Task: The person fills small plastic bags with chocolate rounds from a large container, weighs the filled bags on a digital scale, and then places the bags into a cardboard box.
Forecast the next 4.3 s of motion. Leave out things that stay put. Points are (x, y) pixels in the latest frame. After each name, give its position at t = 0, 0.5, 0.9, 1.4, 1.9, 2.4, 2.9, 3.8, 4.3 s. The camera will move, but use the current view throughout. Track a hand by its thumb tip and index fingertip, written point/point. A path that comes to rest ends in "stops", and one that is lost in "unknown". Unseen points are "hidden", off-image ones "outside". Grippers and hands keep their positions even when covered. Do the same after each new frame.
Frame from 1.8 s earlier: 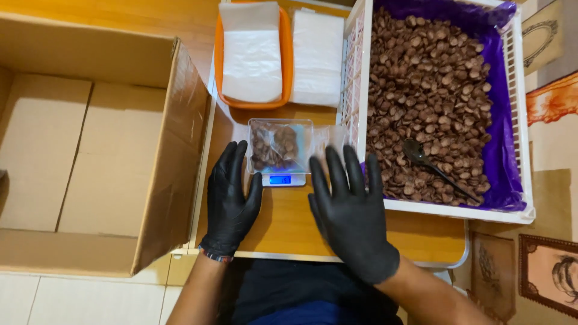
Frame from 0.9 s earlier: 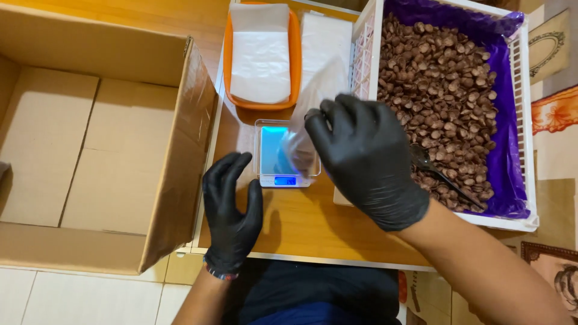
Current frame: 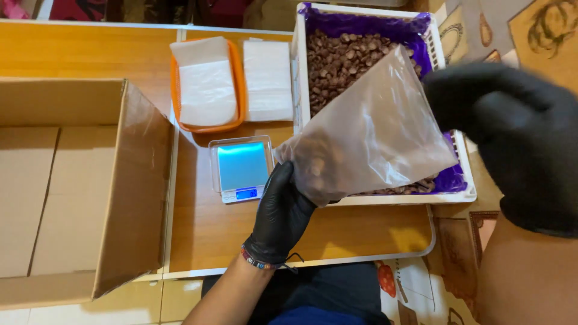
clear plastic bag of chocolate rounds: (359, 135) (363, 150) (361, 159) (365, 139) (316, 80) (332, 110) (319, 84) (324, 125) (358, 118)
black plastic spoon: (399, 171) (399, 171) (399, 171) (399, 171) (370, 161) (374, 167) (389, 156) (427, 131) (433, 91)
left hand: (290, 164)/(303, 144) (296, 171)/(302, 151) (297, 170)/(297, 152) (310, 161)/(323, 146) (257, 113)/(271, 105) (282, 130)/(290, 116) (272, 110)/(277, 100) (295, 133)/(301, 111) (316, 130)/(322, 110)
right hand: (476, 121)/(435, 83) (462, 125)/(460, 96) (445, 120)/(447, 132) (479, 127)/(465, 122) (385, 171)/(389, 165) (389, 165)/(388, 161) (370, 176)/(368, 170) (442, 133)/(438, 121) (451, 85)/(454, 78)

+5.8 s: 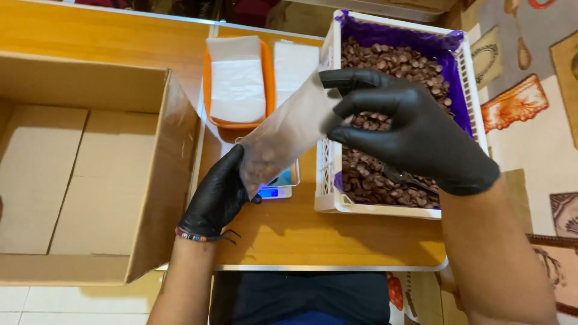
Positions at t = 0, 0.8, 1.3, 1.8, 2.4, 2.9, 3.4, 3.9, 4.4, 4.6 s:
clear plastic bag of chocolate rounds: (284, 134) (266, 146) (285, 156) (286, 158) (283, 159) (283, 159) (283, 159) (283, 159) (289, 155) (301, 145)
left hand: (243, 145)/(265, 139) (245, 174)/(229, 148) (273, 179)/(274, 155) (285, 194)/(279, 157) (237, 198)/(238, 173) (238, 204)/(229, 180) (241, 208)/(233, 183) (289, 191)/(288, 162) (310, 170)/(313, 147) (301, 161)/(306, 136)
right hand: (331, 136)/(327, 131) (291, 146)/(285, 143) (325, 164)/(325, 157) (327, 188)/(319, 168) (310, 238)/(301, 233) (310, 234)/(302, 230) (320, 229)/(311, 224) (308, 232)/(299, 227) (323, 236)/(314, 229) (332, 238)/(323, 231)

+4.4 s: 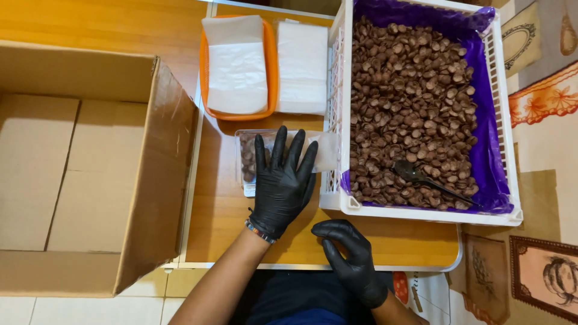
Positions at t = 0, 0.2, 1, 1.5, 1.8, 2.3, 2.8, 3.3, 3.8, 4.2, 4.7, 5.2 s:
clear plastic bag of chocolate rounds: (289, 152) (302, 143) (448, 194) (479, 124) (471, 135) (464, 129) (468, 107) (459, 123) (457, 140) (468, 130) (482, 155) (469, 119)
black plastic spoon: (430, 181) (430, 181) (430, 181) (430, 181) (430, 181) (423, 179) (422, 147) (399, 164) (397, 177) (467, 181) (509, 158) (569, 147)
left hand: (313, 167)/(315, 143) (302, 160)/(307, 132) (421, 191)/(432, 179) (522, 119)/(508, 83) (454, 118)/(461, 106) (455, 102)/(463, 97) (460, 56)/(466, 58) (466, 80)/(465, 84) (466, 98)/(454, 108) (480, 88)/(478, 97) (483, 125)/(471, 137) (474, 75)/(473, 84)
right hand: (325, 238)/(316, 231) (335, 242)/(324, 235) (501, 194)/(502, 127) (510, 97)/(485, 84) (494, 116)/(489, 118) (439, 191)/(438, 182) (450, 153)/(439, 155) (408, 171)/(398, 160) (412, 182)/(399, 165) (482, 191)/(473, 173) (520, 164)/(516, 158) (576, 158)/outside

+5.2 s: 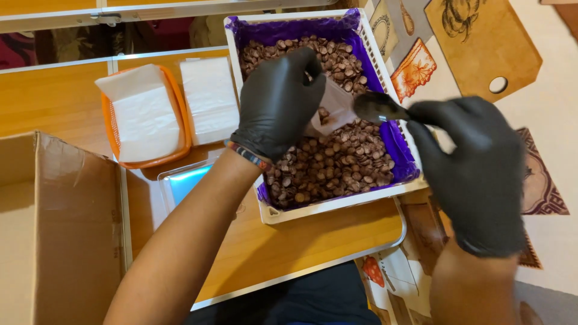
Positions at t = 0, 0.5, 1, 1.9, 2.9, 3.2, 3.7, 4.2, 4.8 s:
clear plastic bag of chocolate rounds: (331, 108) (331, 132) (333, 127) (337, 122) (325, 114) (311, 114) (295, 133) (277, 176) (238, 155)
black plastic spoon: (397, 112) (359, 162) (330, 169) (379, 131) (345, 181) stops
left hand: (317, 72)/(321, 79) (317, 99)/(323, 103) (320, 95)/(325, 98) (336, 90)/(339, 90) (321, 77)/(327, 87) (313, 69)/(321, 77) (284, 215)/(293, 152) (277, 231)/(278, 189) (237, 216)/(237, 176)
right hand: (405, 120)/(412, 109) (372, 164)/(366, 162) (334, 184)/(329, 177) (385, 140)/(375, 128) (367, 155)/(370, 118) (338, 121)/(341, 113) (322, 117)/(320, 105) (297, 167)/(294, 152) (303, 199)/(296, 16)

